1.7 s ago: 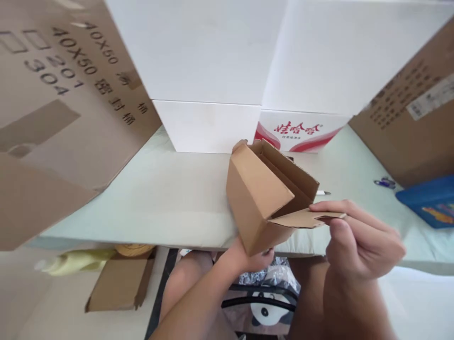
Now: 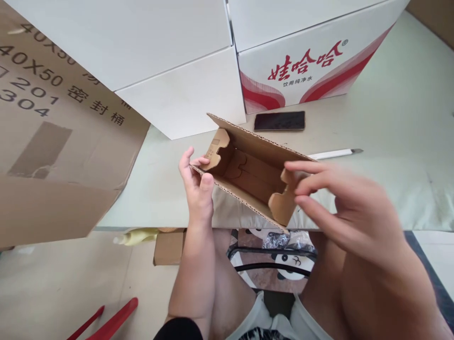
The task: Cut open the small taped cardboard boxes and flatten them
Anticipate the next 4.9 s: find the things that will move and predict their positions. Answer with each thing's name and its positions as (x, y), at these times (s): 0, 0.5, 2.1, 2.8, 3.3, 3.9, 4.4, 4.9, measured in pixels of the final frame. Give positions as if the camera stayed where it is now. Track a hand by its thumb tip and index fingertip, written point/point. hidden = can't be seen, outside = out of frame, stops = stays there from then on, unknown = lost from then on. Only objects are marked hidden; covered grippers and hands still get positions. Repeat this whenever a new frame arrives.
small brown cardboard box: (250, 175) (247, 182) (293, 168) (270, 179) (274, 181) (282, 187) (280, 190) (278, 187)
white utility knife: (333, 154) (333, 154) (333, 154) (333, 154) (364, 135) (343, 196) (322, 187) (321, 189)
right hand: (296, 196)/(295, 206) (285, 184)/(273, 171) (344, 202)/(314, 184) (326, 163)/(317, 149) (347, 145)/(344, 129) (330, 187)/(317, 195) (311, 185)/(301, 196) (312, 190)/(304, 204)

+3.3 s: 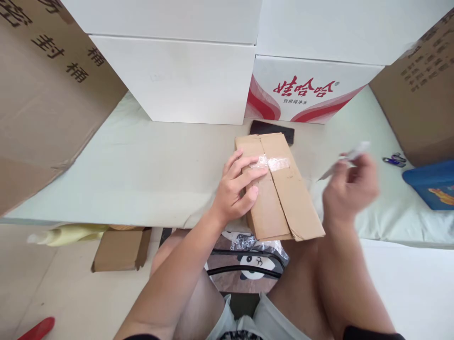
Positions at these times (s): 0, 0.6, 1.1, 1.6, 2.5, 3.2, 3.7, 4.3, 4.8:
small brown cardboard box: (277, 187) (283, 194) (282, 196) (280, 193) (288, 195) (288, 190) (287, 179) (286, 196) (265, 192)
white utility knife: (345, 161) (352, 208) (328, 198) (325, 200) (415, 191) (345, 172) stops
left hand: (255, 185)/(267, 172) (267, 197)/(279, 180) (267, 196)/(278, 181) (267, 196)/(277, 181) (261, 195)/(273, 180) (257, 194)/(267, 175) (250, 183)/(253, 159) (210, 173)/(214, 189) unknown
right hand: (333, 166)/(331, 153) (341, 200)/(332, 205) (320, 196)/(312, 204) (319, 200)/(313, 212) (380, 190)/(382, 190) (306, 235)/(309, 184) (315, 178)/(308, 181) (329, 187)/(326, 183) (292, 194)/(299, 170)

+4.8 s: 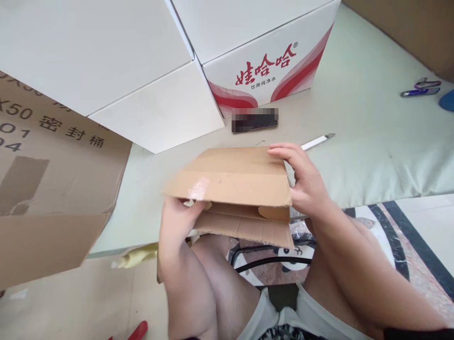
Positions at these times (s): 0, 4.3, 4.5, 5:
small brown cardboard box: (238, 189) outside (350, 49) (350, 49)
right hand: (265, 183)/(264, 157) (405, 29)/(412, 45) (334, 80)/(336, 80) (272, 124)/(271, 121)

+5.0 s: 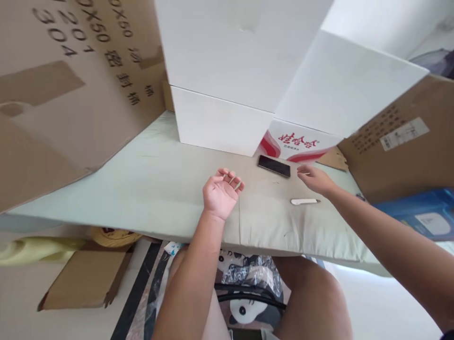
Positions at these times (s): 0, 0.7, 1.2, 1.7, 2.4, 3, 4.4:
small brown cardboard box: (168, 96) (168, 96) (165, 130) (258, 211) (258, 195) (248, 194) (245, 183)
left hand: (223, 177)/(223, 174) (137, 176)/(142, 181) (93, 195)/(94, 201) (189, 159)/(191, 155) unknown
right hand: (297, 174)/(295, 171) (155, 137)/(148, 131) (164, 152)/(154, 151) (287, 247)/(277, 256) (307, 219)/(308, 226) (304, 210)/(312, 196) (306, 212)/(292, 202)

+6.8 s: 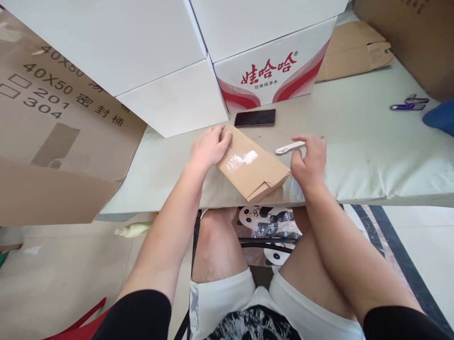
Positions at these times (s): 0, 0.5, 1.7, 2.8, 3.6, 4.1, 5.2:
white utility knife: (297, 145) (294, 141) (286, 159) (274, 165) (286, 170) (275, 168) (341, 146)
left hand: (229, 134)/(227, 132) (236, 120)/(230, 137) (233, 123)/(231, 139) stops
right hand: (294, 154)/(285, 145) (294, 145)/(291, 139) (261, 153)/(278, 163) (254, 157)/(251, 163) (267, 159)/(269, 173) (257, 157)/(257, 168) (317, 133)/(311, 132)

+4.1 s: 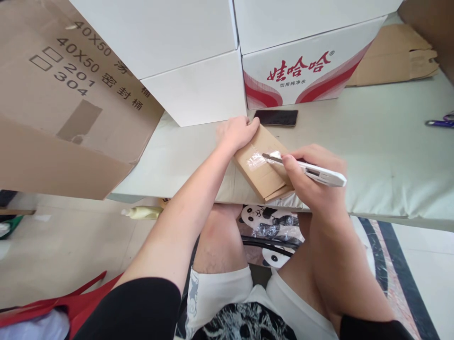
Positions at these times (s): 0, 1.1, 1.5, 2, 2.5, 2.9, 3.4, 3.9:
small brown cardboard box: (265, 164) (271, 163) (258, 177) (255, 178) (246, 179) (249, 171) (266, 167) (256, 162)
white utility knife: (305, 169) (385, 155) (309, 157) (315, 158) stops
left hand: (256, 117)/(250, 136) (254, 120)/(247, 135) (233, 133)/(235, 136) (223, 138)/(223, 143) (208, 153)/(206, 150) (210, 155)/(206, 144) (237, 172)/(227, 163) (233, 180)/(215, 159)
right hand: (284, 156)/(281, 167) (356, 138)/(348, 136) (300, 167)/(295, 151) (281, 211)/(262, 173) (274, 207)/(255, 177) (284, 186)/(267, 163) (294, 162)/(302, 135) (277, 166)/(295, 134)

